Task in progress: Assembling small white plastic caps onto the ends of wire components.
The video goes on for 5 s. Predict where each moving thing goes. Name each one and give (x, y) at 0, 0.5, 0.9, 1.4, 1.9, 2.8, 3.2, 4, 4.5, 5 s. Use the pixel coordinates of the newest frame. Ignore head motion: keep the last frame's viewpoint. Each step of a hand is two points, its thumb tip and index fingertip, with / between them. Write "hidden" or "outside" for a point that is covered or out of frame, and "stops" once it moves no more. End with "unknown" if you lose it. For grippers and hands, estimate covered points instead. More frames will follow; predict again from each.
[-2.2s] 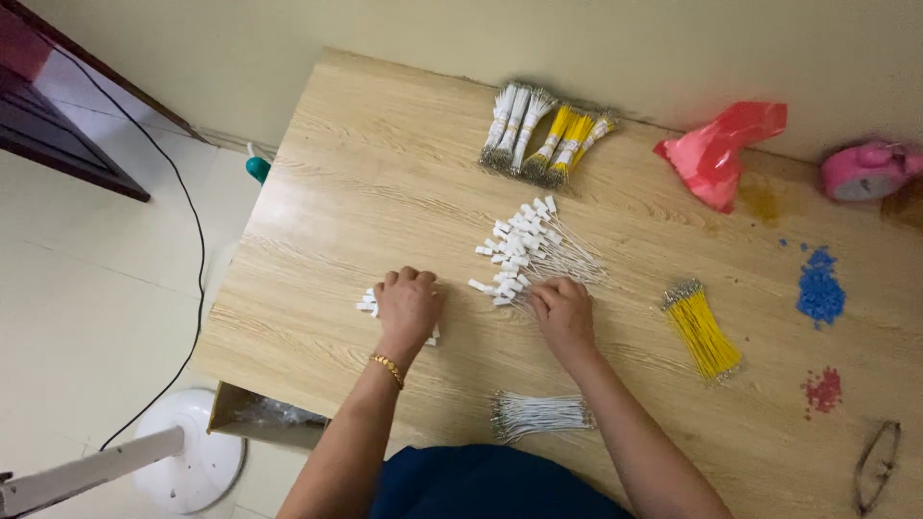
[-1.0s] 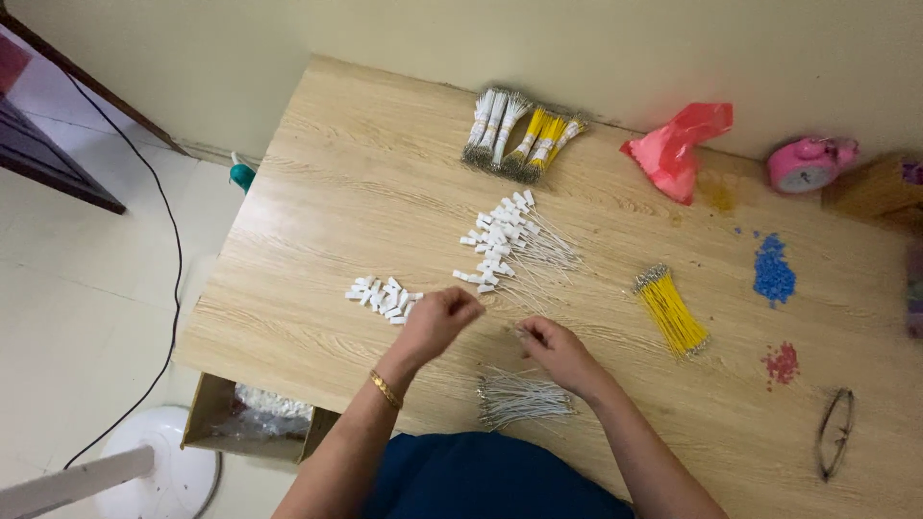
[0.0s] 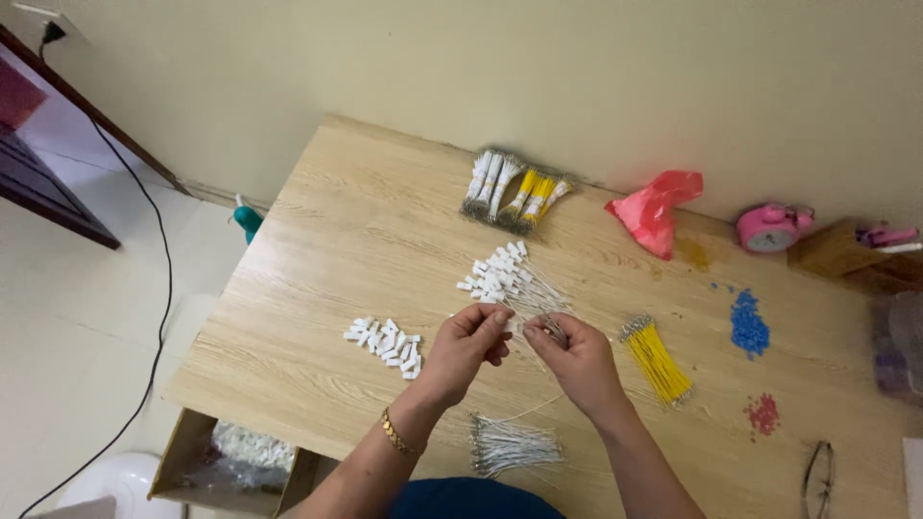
bunch of white wires: (548, 329) (547, 325) (536, 313) (524, 318) (559, 296) (546, 321) (544, 323) (533, 324) (537, 312) (542, 316)
left hand: (499, 314)/(511, 320) (489, 303)/(506, 310) (492, 304)/(499, 311) (495, 306)/(499, 314) (468, 306)/(461, 301) (477, 296)/(493, 288) (495, 318)/(505, 304) (498, 317)/(504, 311) (489, 323)/(490, 311) (432, 362)/(421, 339)
right hand: (530, 335)/(531, 331) (532, 331)/(535, 322) (525, 323)/(530, 320) (518, 322)/(524, 316) (553, 306)/(552, 295) (525, 328)/(526, 324) (527, 329)/(532, 314) (520, 328)/(523, 321) (537, 315)/(531, 318) (530, 322)/(526, 325)

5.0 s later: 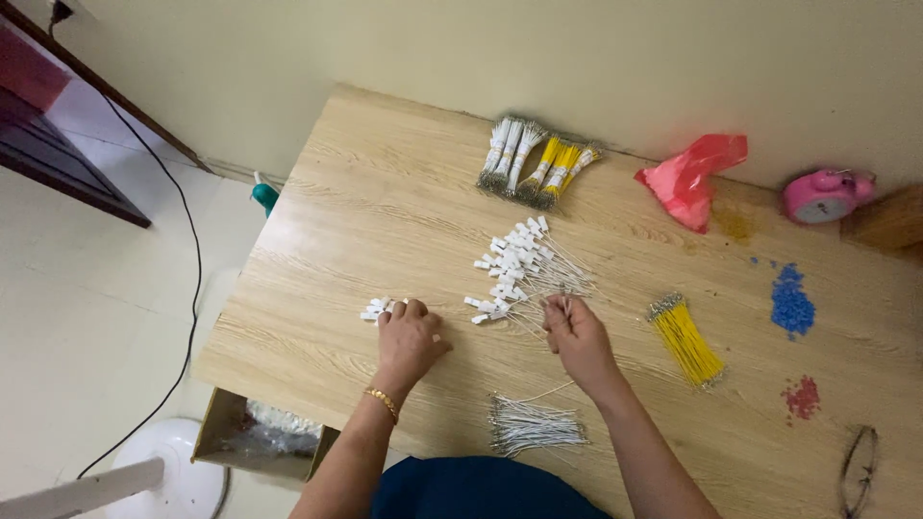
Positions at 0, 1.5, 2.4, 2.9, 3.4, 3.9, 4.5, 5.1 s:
bunch of white wires: (561, 303) (573, 326) (546, 319) (532, 321) (552, 315) (560, 329) (573, 323) (561, 321)
left hand: (447, 349)/(436, 325) (500, 301)/(510, 291) (508, 314)/(518, 305) (434, 314)/(435, 299) (442, 349)/(438, 338) (521, 320)/(532, 312) (512, 314)/(519, 303) (514, 313)/(521, 295)
right hand: (548, 309)/(544, 313) (549, 328)/(549, 322) (533, 324)/(538, 319) (536, 323)/(535, 321) (538, 318)/(540, 318) (540, 331)/(540, 329) (553, 324)/(546, 319) (548, 328)/(552, 319)

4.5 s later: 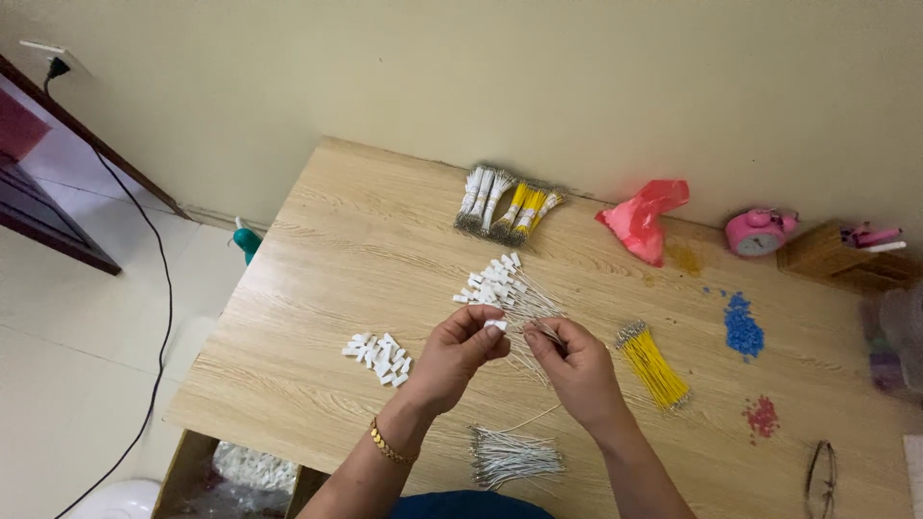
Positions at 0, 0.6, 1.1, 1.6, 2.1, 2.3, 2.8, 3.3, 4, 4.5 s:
bunch of white wires: (549, 336) (538, 332) (532, 337) (515, 343) (499, 347) (507, 337) (531, 338) (545, 340) (547, 339) (530, 340)
small white plastic cap: (496, 326) (501, 326) (496, 328) (492, 335) (479, 358) (474, 366) stops
small white plastic cap: hidden hidden hidden hidden hidden hidden (467, 336) (503, 337) stops
left hand: (494, 330)/(500, 319) (495, 328)/(501, 312) (493, 330)/(497, 316) (491, 335)/(493, 325) (440, 358)/(435, 335) (409, 380)/(400, 367) (467, 343)/(466, 335) (488, 327)/(505, 330) (484, 323)/(500, 327) (487, 327)/(498, 335)
right hand: (531, 337)/(525, 333) (527, 340)/(530, 331) (522, 344)/(520, 331) (509, 347)/(512, 339) (495, 354)/(494, 348) (508, 342)/(504, 336) (517, 345)/(515, 343) (525, 347)/(522, 341) (527, 343)/(535, 343) (516, 344)/(521, 343)

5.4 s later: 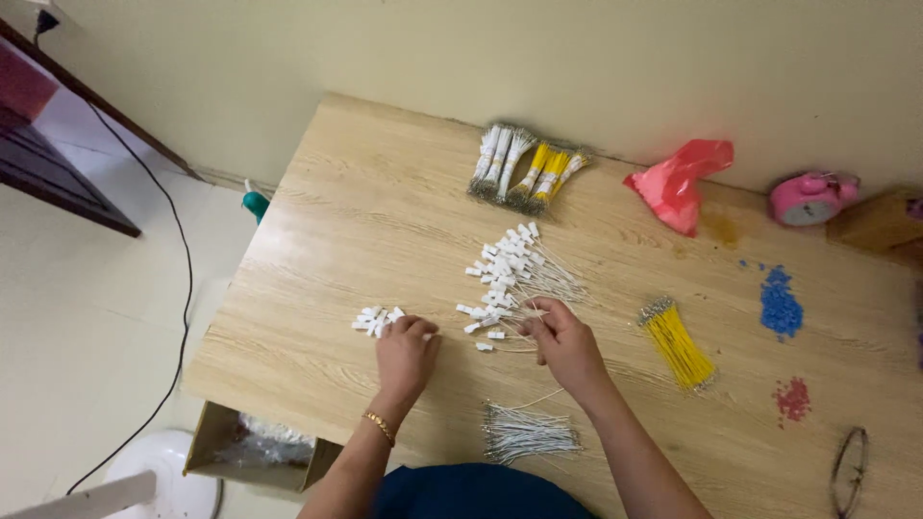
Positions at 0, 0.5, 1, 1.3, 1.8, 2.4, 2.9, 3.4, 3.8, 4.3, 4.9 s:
bunch of white wires: (535, 313) (551, 324) (565, 326) (563, 328) (551, 321) (526, 334) (533, 327) (541, 319) (550, 328) (552, 332) (540, 330)
small white plastic cap: hidden hidden (518, 315) (515, 315) (517, 321) (506, 331) (500, 336) (500, 336) hidden hidden hidden
left hand: (436, 334)/(432, 329) (516, 319)/(524, 314) (505, 313)/(515, 311) (501, 309)/(515, 310) (504, 317)/(513, 313) (497, 328)/(503, 331) (420, 356)/(405, 341) (432, 344)/(427, 328) (494, 308)/(498, 300) (497, 309)/(503, 304) (499, 313)/(507, 311)
right hand: (530, 324)/(529, 306) (537, 332)/(537, 323) (544, 330)/(545, 322) (543, 331)/(546, 324) (539, 327)/(543, 326) (514, 337)/(519, 341) (514, 335)/(512, 330) (533, 325)/(530, 319) (534, 332)/(530, 321) (533, 337)/(540, 325) (525, 332)/(529, 323)

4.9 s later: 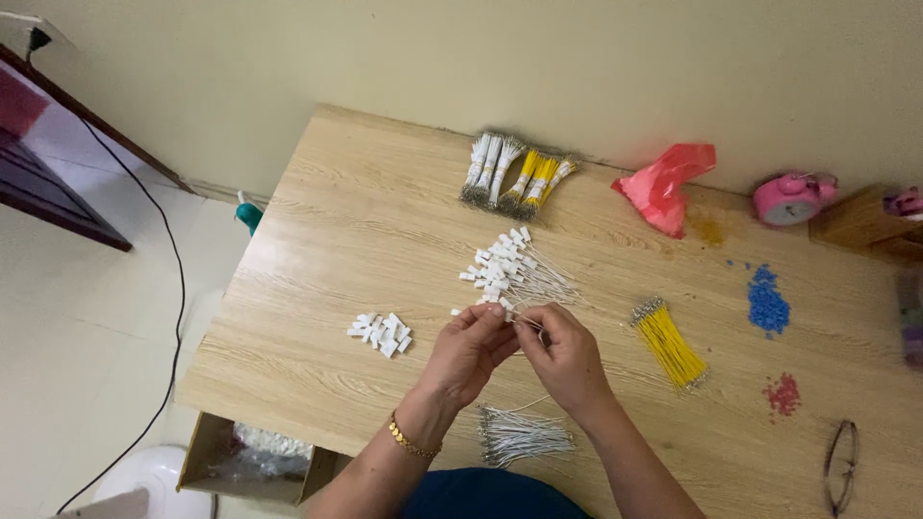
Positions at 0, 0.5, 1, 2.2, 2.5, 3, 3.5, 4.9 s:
small white plastic cap: (508, 314) (498, 340) (498, 340) hidden hidden hidden hidden hidden
left hand: (493, 309)/(500, 308) (454, 337)/(437, 318) (407, 351)/(410, 347) (489, 309)/(496, 303) (495, 312)/(500, 310) (499, 315)/(503, 316) (452, 307)/(442, 296) (496, 315)/(501, 311)
right hand: (518, 327)/(522, 318) (515, 336)/(514, 331) (527, 324)/(527, 318) (531, 338)/(535, 329) (525, 337)/(531, 326) (527, 327)/(531, 320) (518, 331)/(516, 322) (558, 343)/(549, 339)

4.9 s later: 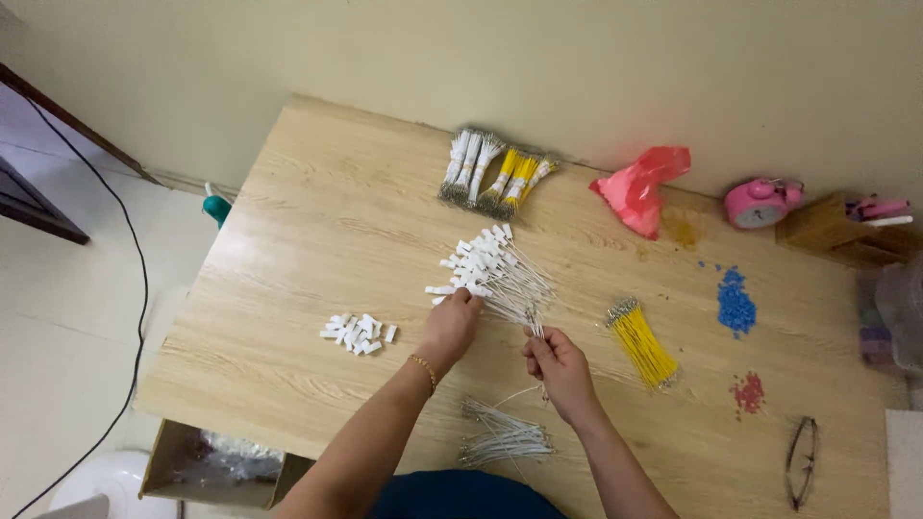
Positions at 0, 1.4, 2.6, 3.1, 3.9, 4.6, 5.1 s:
bunch of white wires: (537, 334) (525, 335) (534, 329) (537, 337) (530, 336) (519, 321) (567, 289)
left hand: (474, 313)/(478, 308) (396, 323)/(393, 320) (486, 325)/(496, 306) (470, 313)/(479, 307) (473, 315)/(483, 313) (481, 312)/(482, 313) (465, 313)/(447, 292)
right hand: (535, 340)/(526, 336) (520, 338)/(521, 347) (516, 336)/(515, 328) (514, 338)/(518, 333) (507, 341)/(516, 327) (503, 325)/(511, 321) (557, 296)/(558, 286)

